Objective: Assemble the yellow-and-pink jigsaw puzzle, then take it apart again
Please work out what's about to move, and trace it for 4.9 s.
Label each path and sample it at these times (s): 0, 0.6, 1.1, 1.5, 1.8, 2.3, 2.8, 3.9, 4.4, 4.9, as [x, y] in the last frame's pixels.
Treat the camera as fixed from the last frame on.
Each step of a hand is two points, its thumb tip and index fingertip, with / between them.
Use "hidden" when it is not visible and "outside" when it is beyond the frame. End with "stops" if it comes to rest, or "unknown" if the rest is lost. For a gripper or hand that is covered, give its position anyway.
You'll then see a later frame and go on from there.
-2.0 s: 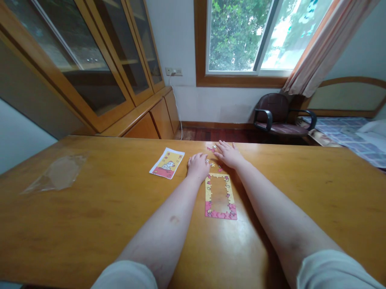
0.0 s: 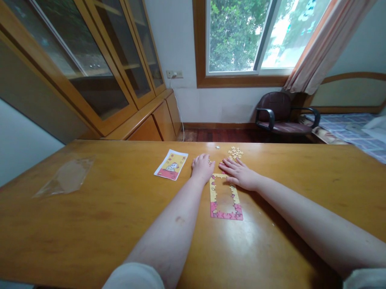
bunch of yellow puzzle pieces: [235, 153] [235, 153] [235, 153] [235, 153] [235, 153] [235, 153] hidden [223, 157] [225, 160] [225, 160]
left hand: [213, 162]/[209, 156] [214, 163]/[211, 155] [214, 163]/[209, 155] [214, 164]/[210, 156] [211, 162]/[204, 156] [216, 166]/[215, 157] [216, 166]/[210, 154] [210, 163]/[212, 156] [196, 159]/[197, 150] [212, 180]/[219, 172]
right hand: [224, 179]/[219, 166] [233, 182]/[226, 168] [224, 180]/[220, 164] [241, 190]/[234, 170] [237, 181]/[232, 165] [243, 185]/[237, 168] [214, 155]/[211, 148] [221, 159]/[218, 148] [241, 180]/[234, 174] [245, 173]/[239, 170]

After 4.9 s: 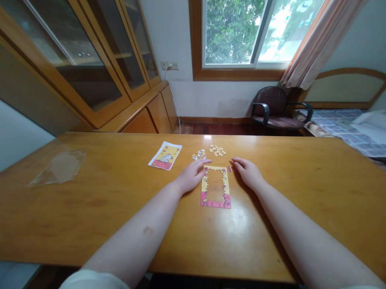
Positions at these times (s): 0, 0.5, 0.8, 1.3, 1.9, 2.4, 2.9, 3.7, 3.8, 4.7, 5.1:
pink-and-white puzzle piece: hidden hidden hidden [230, 169] [230, 169] [230, 169] [229, 170] [216, 180] [216, 177] [211, 187] [210, 188]
left hand: [203, 169]/[210, 161] [207, 200]/[215, 170] [210, 199]/[213, 169] [210, 181]/[214, 172] [207, 173]/[208, 175] [208, 173]/[208, 175] [209, 174]/[210, 174] [215, 184]/[215, 180] [214, 181]/[214, 178] [208, 174]/[204, 178] [207, 175]/[200, 179]
right hand: [235, 162]/[230, 160] [234, 166]/[232, 166] [243, 163]/[240, 163] [248, 166]/[245, 167] [243, 168]/[240, 169] [237, 167]/[237, 168] [231, 170]/[231, 170] [215, 181]/[220, 180] [216, 180]/[218, 179] [214, 190]/[211, 191] [211, 192]/[209, 193]

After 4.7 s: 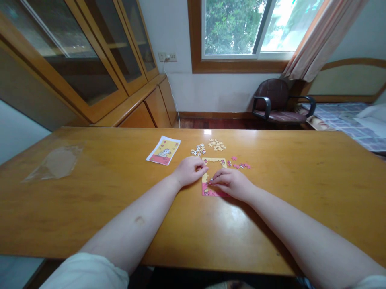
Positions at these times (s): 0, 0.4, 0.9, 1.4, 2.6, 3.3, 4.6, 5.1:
pink-and-white puzzle piece: [230, 164] [230, 164] [230, 164] [230, 164] [229, 164] [232, 164] [217, 172] [214, 175]
left hand: [207, 168]/[203, 172] [206, 170]/[199, 174] [206, 171]/[198, 174] [207, 169]/[197, 175] [206, 168]/[206, 162] [205, 168]/[206, 162] [214, 177]/[214, 172] [213, 178]/[213, 174]
right hand: [213, 184]/[210, 186] [211, 187]/[208, 188] [211, 187]/[208, 188] [211, 191]/[207, 189] [229, 166]/[228, 165] [233, 164]/[233, 166] [219, 173]/[220, 175] [217, 177]/[216, 177]

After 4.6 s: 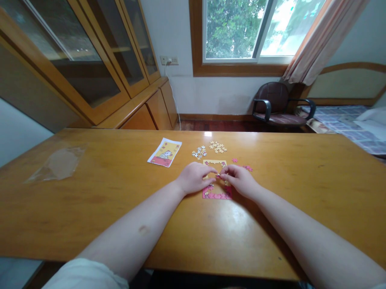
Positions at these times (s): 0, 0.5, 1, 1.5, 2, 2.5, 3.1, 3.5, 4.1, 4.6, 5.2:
pink-and-white puzzle piece: [218, 174] [216, 177] [214, 185] stops
pink-and-white puzzle piece: [244, 168] [244, 168] [244, 168] [244, 168] [244, 168] [244, 168] [244, 168] [244, 166] [242, 167] [239, 162] [219, 175]
left hand: [215, 179]/[216, 174] [215, 180]/[214, 176] [209, 177]/[211, 174] [210, 181]/[212, 176] [210, 181]/[212, 177] [212, 184]/[213, 177] [213, 189]/[212, 187] [213, 190]/[214, 188] [211, 179]/[214, 178] stops
right hand: [220, 175]/[221, 177] [218, 180]/[218, 179] [217, 189]/[215, 190] [217, 189]/[215, 190] [216, 190]/[214, 192] [219, 188]/[215, 190] [248, 164]/[247, 164] [250, 165]/[248, 165] [244, 167]/[246, 168] [240, 165]/[238, 163] [221, 178]/[217, 174]

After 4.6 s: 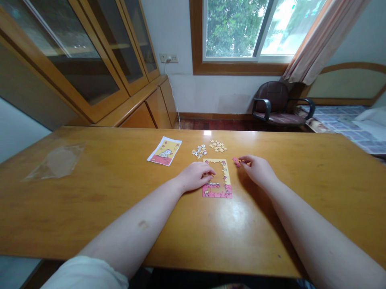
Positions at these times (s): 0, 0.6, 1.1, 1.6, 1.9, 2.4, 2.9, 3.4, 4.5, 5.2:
pink-and-white puzzle piece: [239, 161] [219, 174] [217, 175] [217, 176] [217, 178] [218, 179] [220, 185] [220, 185] [221, 185] hidden
left hand: [211, 177]/[214, 177] [214, 176]/[214, 176] [215, 177]/[214, 179] [216, 177]/[214, 181] [216, 178]/[214, 182] [216, 179]/[216, 180] [215, 187]/[215, 186] [215, 187]/[216, 187] [212, 182]/[212, 180] [205, 174]/[207, 172]
right hand: [240, 164]/[238, 162] [221, 177]/[218, 173] [220, 178]/[216, 175] [220, 180]/[215, 176] [219, 181]/[216, 177] [222, 182]/[220, 178] [225, 188]/[222, 184] [224, 188]/[222, 184] [225, 182]/[224, 178] [222, 184]/[221, 168]

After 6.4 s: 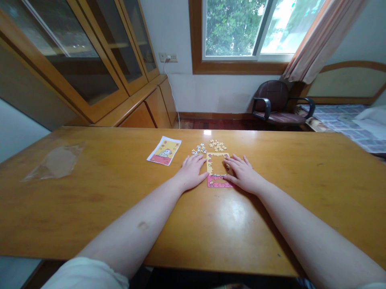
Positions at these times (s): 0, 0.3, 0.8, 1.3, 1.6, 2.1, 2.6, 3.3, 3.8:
pink puzzle piece: [238, 165] [238, 165] [238, 165] [238, 165] [238, 165] [237, 164] [237, 168] [220, 173] [217, 176]
left hand: [209, 174]/[208, 161] [212, 178]/[212, 163] [212, 177]/[211, 163] [212, 178]/[212, 163] [212, 178]/[213, 163] [212, 178]/[214, 164] [212, 180]/[215, 166] [218, 177]/[218, 178] [218, 178]/[217, 181]
right hand: [224, 176]/[223, 162] [226, 175]/[225, 161] [225, 174]/[224, 163] [249, 159]/[244, 158] [242, 162]/[238, 161] [238, 165]/[234, 163] [239, 169]/[236, 169] [222, 175]/[222, 173] [222, 181]/[216, 181]

